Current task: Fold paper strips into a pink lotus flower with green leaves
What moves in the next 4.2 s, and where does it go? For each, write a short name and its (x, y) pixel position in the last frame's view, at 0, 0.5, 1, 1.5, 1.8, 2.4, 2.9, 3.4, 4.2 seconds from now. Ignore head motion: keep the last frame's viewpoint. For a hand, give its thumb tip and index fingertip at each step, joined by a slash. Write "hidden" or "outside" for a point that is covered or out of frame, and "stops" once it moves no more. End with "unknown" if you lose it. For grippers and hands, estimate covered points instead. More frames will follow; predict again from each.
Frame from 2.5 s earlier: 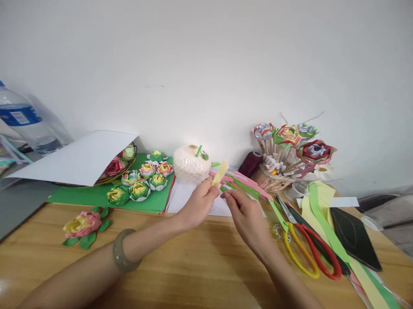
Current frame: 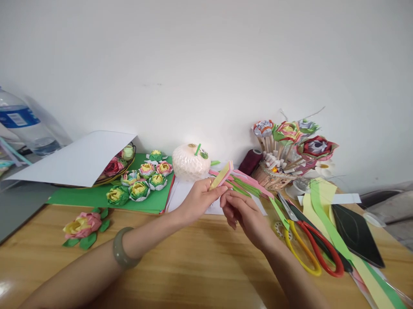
folded yellow and pink paper strips: (221, 177) (221, 176) (219, 175) (216, 174) (226, 182) (230, 182) (230, 181) (250, 216) (240, 193)
left hand: (229, 185)/(225, 201) (229, 184)/(225, 201) (228, 183)/(224, 201) (223, 180)/(219, 190) (222, 190)/(221, 194) (224, 194)/(223, 204) (223, 186)/(222, 202) (242, 214)/(233, 240) (235, 191)/(234, 206)
right hand: (227, 196)/(224, 209) (228, 194)/(227, 207) (227, 192)/(227, 203) (231, 190)/(229, 198) (225, 193)/(224, 206) (227, 188)/(227, 188) (226, 190)/(224, 194) (239, 211)/(235, 220) (239, 205)/(234, 212)

